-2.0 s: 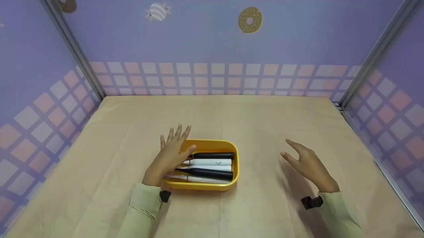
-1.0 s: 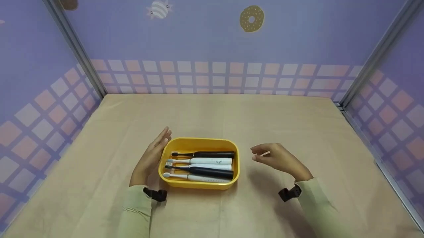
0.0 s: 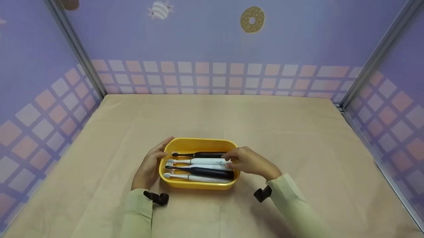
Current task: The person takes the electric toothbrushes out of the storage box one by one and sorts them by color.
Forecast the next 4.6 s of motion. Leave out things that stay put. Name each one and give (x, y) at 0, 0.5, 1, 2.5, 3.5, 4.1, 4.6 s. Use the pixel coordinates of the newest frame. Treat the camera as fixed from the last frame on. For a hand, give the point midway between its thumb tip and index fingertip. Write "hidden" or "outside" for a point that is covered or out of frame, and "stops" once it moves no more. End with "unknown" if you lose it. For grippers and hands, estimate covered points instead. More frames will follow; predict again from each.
right hand: (221, 160) (212, 165) (208, 170) stops

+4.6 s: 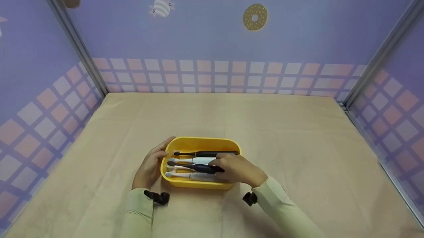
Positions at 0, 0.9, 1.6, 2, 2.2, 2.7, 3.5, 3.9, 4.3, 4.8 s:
black electric toothbrush: (203, 169) (213, 154) (225, 145) (235, 137) (243, 133) (254, 126) (257, 126) (258, 127) (257, 129) (259, 131)
right hand: (210, 169) (217, 157) (225, 148) (234, 141) (239, 138) (249, 131) (252, 128) (253, 130) (253, 132) (254, 133)

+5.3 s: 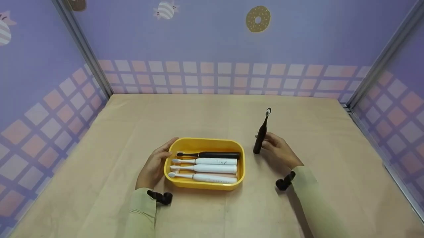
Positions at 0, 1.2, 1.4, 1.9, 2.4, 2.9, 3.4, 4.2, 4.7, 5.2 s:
right hand: (257, 135) (257, 138) (257, 137) (259, 136) (263, 132) (271, 129) (272, 127) (252, 137) (233, 146) (224, 149)

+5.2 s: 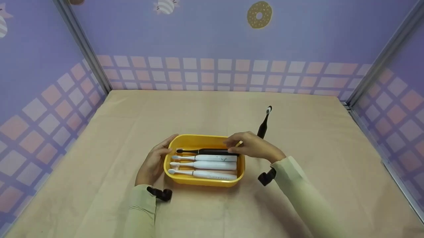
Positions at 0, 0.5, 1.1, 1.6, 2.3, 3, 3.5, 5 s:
right hand: (224, 146) (218, 152) (215, 153) (216, 154) (214, 155) (213, 158) stops

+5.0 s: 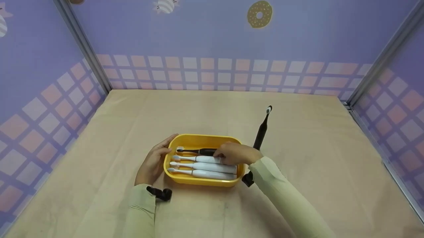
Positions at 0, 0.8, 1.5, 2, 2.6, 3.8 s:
white electric toothbrush with blue bristles: (206, 159) (206, 157) (206, 154) (207, 151) (215, 144) (242, 131)
right hand: (215, 159) (218, 158) (217, 155) (217, 152) (224, 147) (249, 139)

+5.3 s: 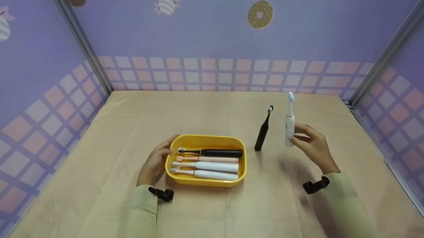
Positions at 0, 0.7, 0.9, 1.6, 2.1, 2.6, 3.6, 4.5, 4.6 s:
white electric toothbrush with blue bristles: (290, 122) (302, 122) (303, 122) (305, 125) (306, 127) stops
right hand: (288, 130) (297, 128) (299, 128) (300, 131) (300, 131) (300, 134) (300, 133) (313, 131) (313, 131)

